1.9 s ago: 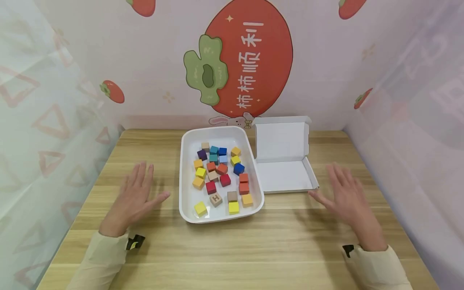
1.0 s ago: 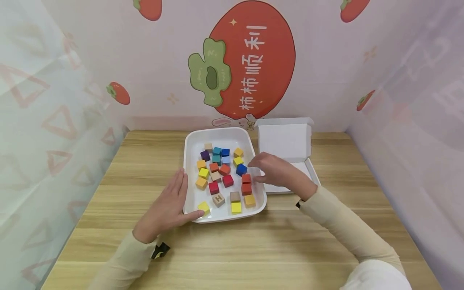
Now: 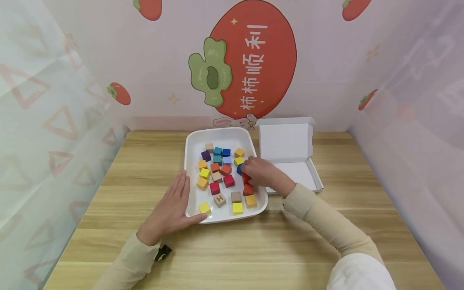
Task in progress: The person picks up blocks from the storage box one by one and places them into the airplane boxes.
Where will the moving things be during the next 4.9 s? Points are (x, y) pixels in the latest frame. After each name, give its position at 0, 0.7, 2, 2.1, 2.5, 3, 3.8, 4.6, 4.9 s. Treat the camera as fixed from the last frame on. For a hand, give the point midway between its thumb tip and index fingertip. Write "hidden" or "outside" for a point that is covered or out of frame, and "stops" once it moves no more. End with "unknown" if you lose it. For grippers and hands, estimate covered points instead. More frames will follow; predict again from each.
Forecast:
red-orange block: (246, 179) (270, 161) (264, 164) stops
red-orange block: (248, 190) (248, 190) (248, 190) (248, 190) (248, 190) (248, 190) (248, 183) (270, 170) (267, 170)
right hand: (247, 181) (270, 164) (265, 165) (264, 165) (253, 173) (248, 191) (247, 187) (270, 173) (268, 172)

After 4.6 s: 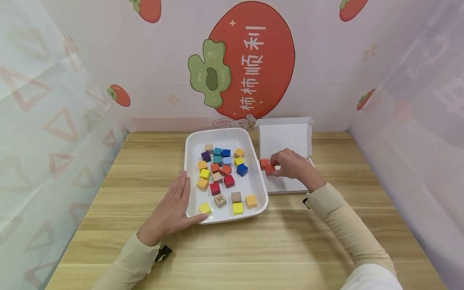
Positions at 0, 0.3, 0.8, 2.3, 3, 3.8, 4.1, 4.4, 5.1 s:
light orange block: (251, 201) (251, 201) (251, 201) (252, 202) (252, 188) (270, 175) stops
right hand: (270, 173) (268, 172) (266, 173) (251, 204) (253, 193) (272, 179) (269, 181) (266, 182) (264, 172)

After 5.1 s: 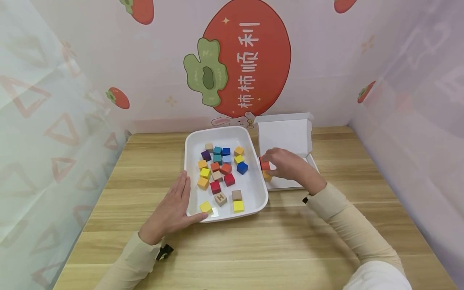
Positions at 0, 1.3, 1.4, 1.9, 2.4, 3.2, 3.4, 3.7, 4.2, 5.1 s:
plain wooden block: (236, 195) (236, 195) (236, 194) (251, 177) (271, 170) (270, 181) stops
right hand: (264, 170) (236, 198) (237, 197) (253, 181) (274, 173) (273, 183) (273, 184) (272, 184) (260, 180) (238, 210)

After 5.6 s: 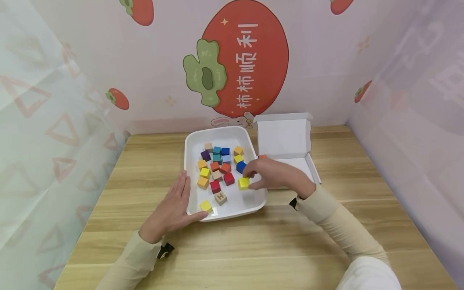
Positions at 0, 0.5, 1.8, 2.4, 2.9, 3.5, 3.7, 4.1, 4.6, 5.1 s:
yellow block: (244, 183) (273, 160) stops
blue block: (241, 167) (241, 167) (241, 167) (241, 167) (241, 167) (239, 168) (239, 168) (243, 159) (264, 153) (274, 162)
right hand: (246, 187) (278, 163) (273, 161) (257, 155) (240, 161) (236, 164) (237, 165) (241, 161) (265, 157) (274, 165)

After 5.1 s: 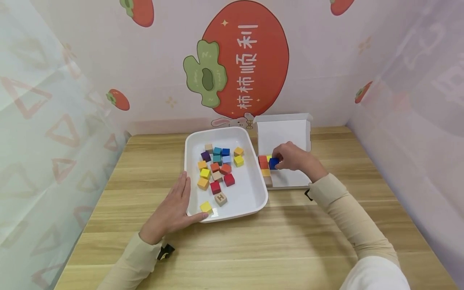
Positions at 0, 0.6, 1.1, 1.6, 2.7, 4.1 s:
dark red block: (229, 180) (229, 180) (229, 180) (229, 180) (255, 162) (274, 173)
right hand: (275, 166) (274, 168) (259, 166) (234, 179) (256, 166) (276, 175)

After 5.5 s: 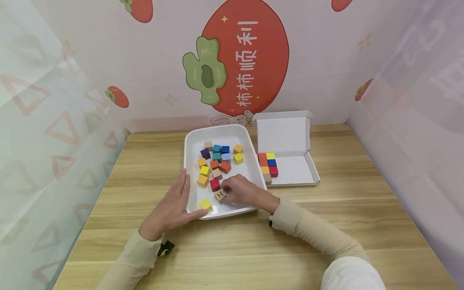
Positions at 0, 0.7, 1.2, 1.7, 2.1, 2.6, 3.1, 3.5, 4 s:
wooden block with letter H: (220, 195) (228, 187) (261, 170) (278, 173) (276, 175) (275, 177) (275, 178) (275, 178) hidden
right hand: (219, 198) (228, 190) (262, 175) (281, 177) (278, 179) (278, 179) (274, 169) (247, 153) (237, 151)

